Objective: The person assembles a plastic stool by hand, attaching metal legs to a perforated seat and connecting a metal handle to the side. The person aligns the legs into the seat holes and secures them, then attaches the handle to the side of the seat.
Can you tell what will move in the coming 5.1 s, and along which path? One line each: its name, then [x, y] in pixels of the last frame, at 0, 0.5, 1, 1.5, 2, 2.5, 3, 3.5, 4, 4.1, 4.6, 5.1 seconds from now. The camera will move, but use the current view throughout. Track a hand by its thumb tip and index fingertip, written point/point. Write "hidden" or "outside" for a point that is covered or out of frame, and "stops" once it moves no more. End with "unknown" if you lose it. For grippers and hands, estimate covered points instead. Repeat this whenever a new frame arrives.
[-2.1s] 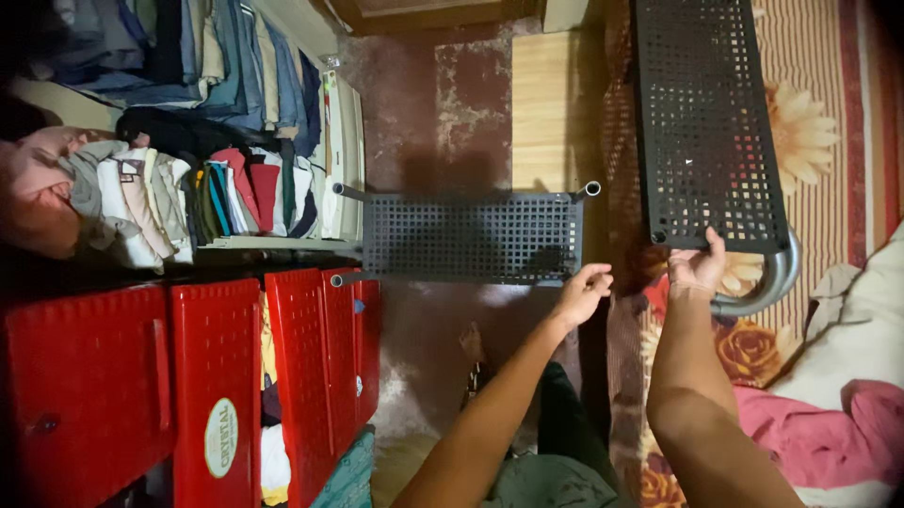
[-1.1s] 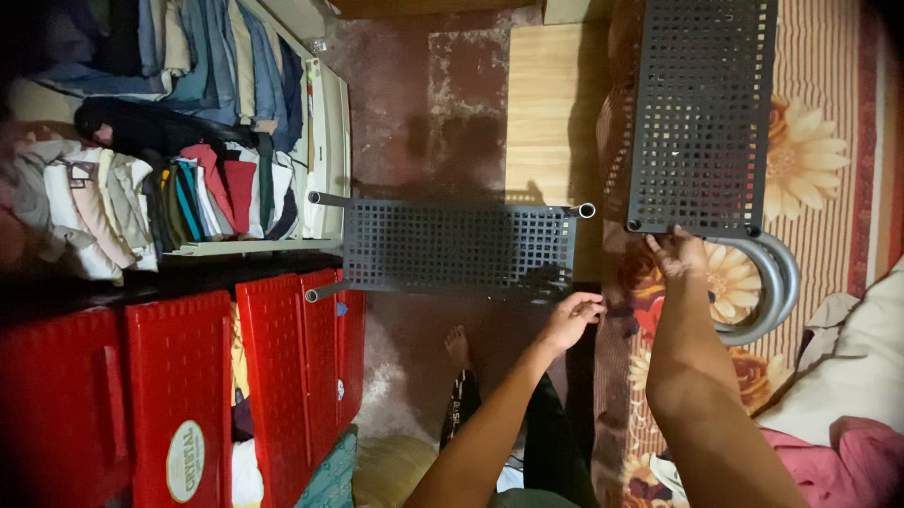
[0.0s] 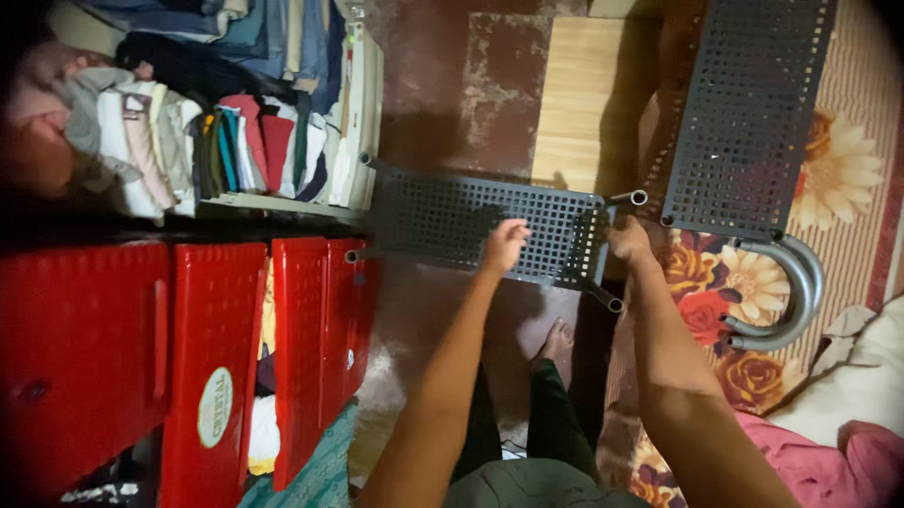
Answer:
black perforated rack seat: [492, 229] [499, 232] [497, 232] [494, 228] [492, 227] [479, 228] [474, 224] stops
straight gray metal leg: [603, 296] [607, 291] [613, 300] [616, 294] [603, 291] [595, 289] [589, 293] stops
left hand: [526, 223]/[531, 217] [434, 231]/[428, 222] [378, 257]/[372, 252] [374, 248]/[370, 245] [425, 254]/[420, 242] [588, 274]/[592, 279] [583, 276]/[586, 281] [570, 269]/[586, 275] [577, 274]/[593, 280] [576, 276]/[590, 279] [573, 273]/[583, 279] [573, 270]/[585, 273]
right hand: [602, 224]/[618, 216] [604, 265]/[608, 260] [618, 305]/[629, 299] [624, 288]/[632, 286] [618, 281]/[624, 278] [598, 270]/[586, 278] [576, 277]/[584, 287] [579, 282]/[597, 276] [578, 291]/[580, 291] [576, 293]/[579, 291] [575, 285]/[589, 284] [570, 284]/[585, 280]

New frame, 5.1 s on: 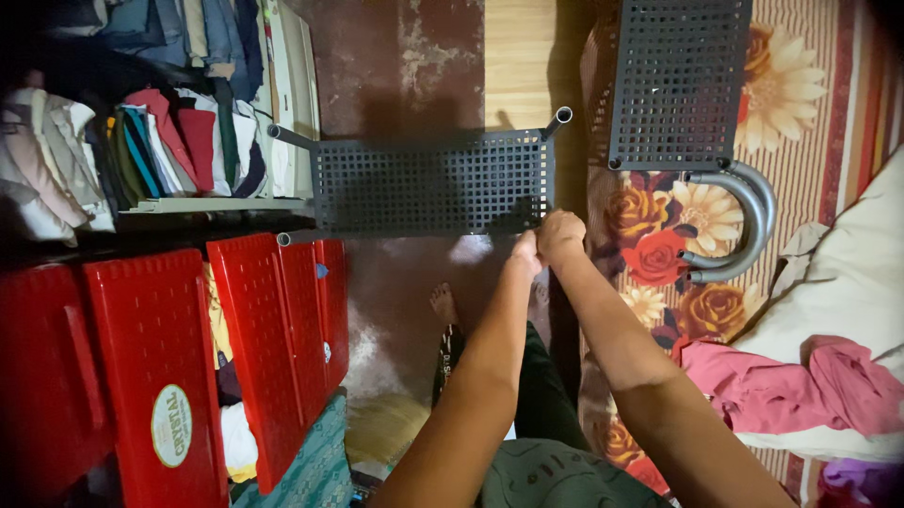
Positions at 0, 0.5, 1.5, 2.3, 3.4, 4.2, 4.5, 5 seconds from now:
straight gray metal leg: [554, 236] [555, 237] [554, 238] [561, 232] [663, 226] [688, 204] [681, 194] [681, 194]
left hand: [542, 219]/[554, 221] [547, 216]/[558, 217] [552, 222]/[564, 226] [551, 219]/[569, 219] [550, 227]/[564, 227] [541, 219]/[554, 216] [541, 200]/[553, 196] [533, 178]/[542, 172]
right hand: [540, 232]/[554, 227] [546, 231]/[553, 231] [546, 234]/[555, 233] [552, 230]/[562, 226] [625, 231]/[617, 232] [670, 203]/[665, 193] [661, 192]/[651, 195] [567, 153]/[569, 113]

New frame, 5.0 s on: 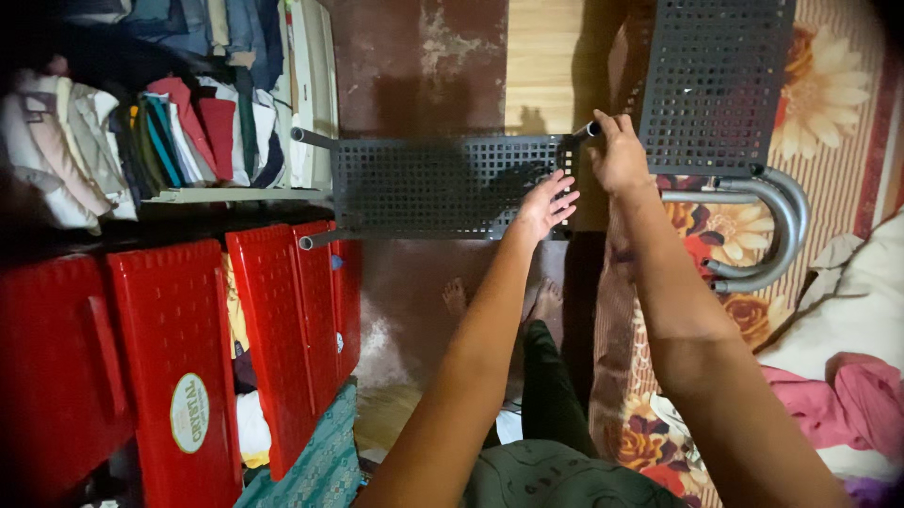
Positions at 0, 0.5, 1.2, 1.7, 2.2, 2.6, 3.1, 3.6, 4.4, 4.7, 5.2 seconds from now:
left hand: [554, 176]/[563, 170] [529, 178]/[509, 151] [538, 164]/[522, 138] [542, 168]/[526, 143] [545, 171]/[527, 145] [545, 174]/[528, 148] [537, 187]/[519, 164] [563, 173]/[545, 144] stops
right hand: [593, 152]/[598, 111] [604, 145]/[596, 133] [590, 141]/[607, 137] [601, 136]/[609, 130] [597, 140]/[606, 133] [597, 146]/[603, 133] [601, 141]/[607, 131] [597, 139]/[602, 131] stops

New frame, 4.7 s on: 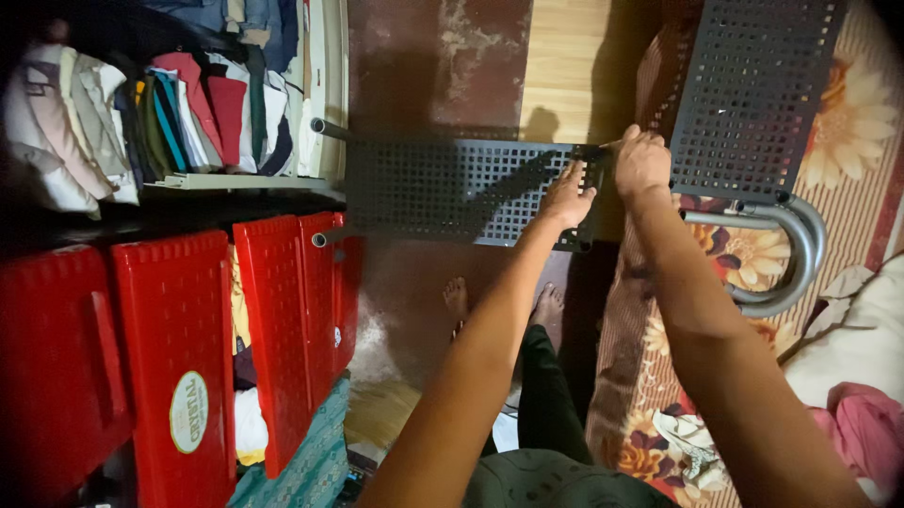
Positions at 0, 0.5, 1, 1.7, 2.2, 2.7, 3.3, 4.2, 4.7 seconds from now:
black perforated rack seat: [472, 192] [470, 193] [475, 192] [473, 192] [471, 191] [474, 186] [472, 185] [465, 175] [469, 183]
straight gray metal leg: [612, 145] [612, 149] [619, 148] [618, 149] [619, 152] [635, 150] [690, 180] [733, 254] [752, 239]
left hand: [592, 190]/[576, 160] [596, 186]/[579, 155] [596, 184]/[581, 154] [601, 188]/[585, 156] [603, 189]/[587, 156] [605, 193]/[589, 161] [622, 206]/[606, 173] [623, 220]/[610, 189] [610, 221]/[596, 191]
right hand: [623, 152]/[636, 141] [625, 155]/[632, 143] [628, 155]/[635, 140] [629, 156]/[635, 143] [628, 162]/[631, 140] [627, 144]/[653, 136] [711, 192]/[705, 191] [685, 240]/[681, 229] [709, 228]/[704, 215]

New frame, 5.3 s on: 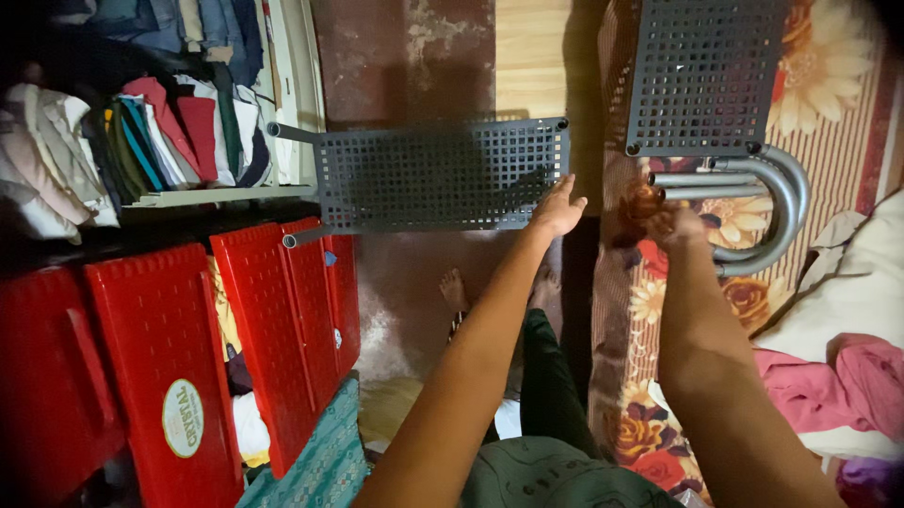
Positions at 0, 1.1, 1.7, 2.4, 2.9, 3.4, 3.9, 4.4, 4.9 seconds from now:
black perforated rack seat: [442, 176] [450, 182] [469, 169] [478, 168] [482, 166] [487, 167] [490, 165] [491, 165] [501, 161]
straight gray metal leg: [307, 236] [307, 236] [307, 236] [307, 236] [307, 236] [307, 236] [307, 236] [307, 236] [331, 233]
left hand: [584, 199]/[567, 172] [512, 175]/[492, 154] [491, 172]/[473, 155] [480, 170]/[462, 152] [467, 174]/[456, 155] [454, 183]/[447, 162] [434, 191]/[429, 174] [418, 203]/[410, 191] [392, 209]/[388, 205]
right hand: [663, 195]/[655, 191] [536, 166]/[536, 159] [513, 165]/[510, 157] [481, 162]/[483, 158] [471, 165]/[472, 162] [454, 179]/[452, 176] [438, 189]/[435, 186] [420, 195]/[422, 199] [433, 203]/[429, 195]

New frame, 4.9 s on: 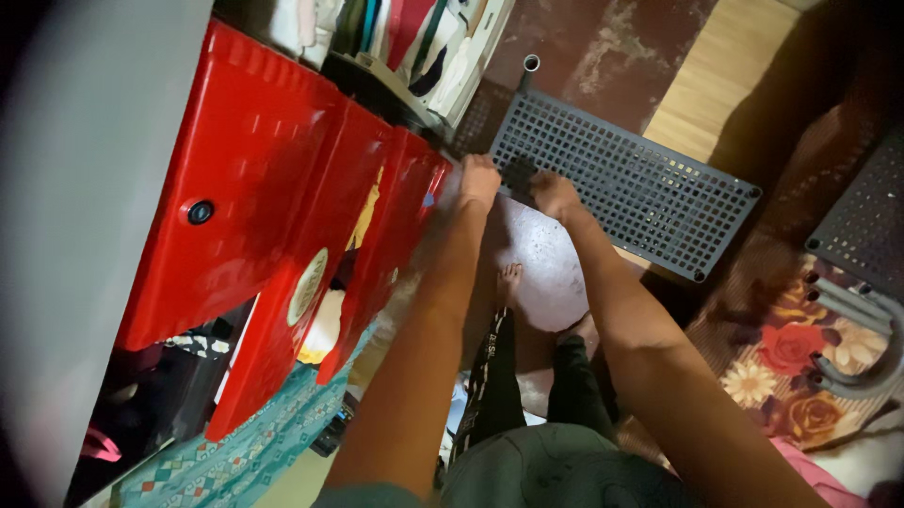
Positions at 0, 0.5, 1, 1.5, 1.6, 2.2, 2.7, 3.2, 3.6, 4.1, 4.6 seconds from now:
left hand: [488, 173]/[482, 167] [474, 177]/[469, 171] [468, 182]/[465, 178] [460, 177]/[458, 181] [460, 176]/[458, 182] [478, 187]/[469, 185] [477, 184]/[474, 190] [477, 195]/[473, 198] [482, 197]/[478, 197] [462, 196]/[461, 197] [462, 191]/[462, 196]
right hand: [535, 188]/[531, 179] [550, 217]/[553, 200] [588, 246]/[593, 223] [595, 251]/[594, 226] [595, 253]/[593, 230] [584, 255]/[583, 227] [569, 248]/[572, 221] [573, 248]/[571, 222] [576, 252]/[576, 224] [575, 263]/[580, 230] [573, 265]/[582, 230]

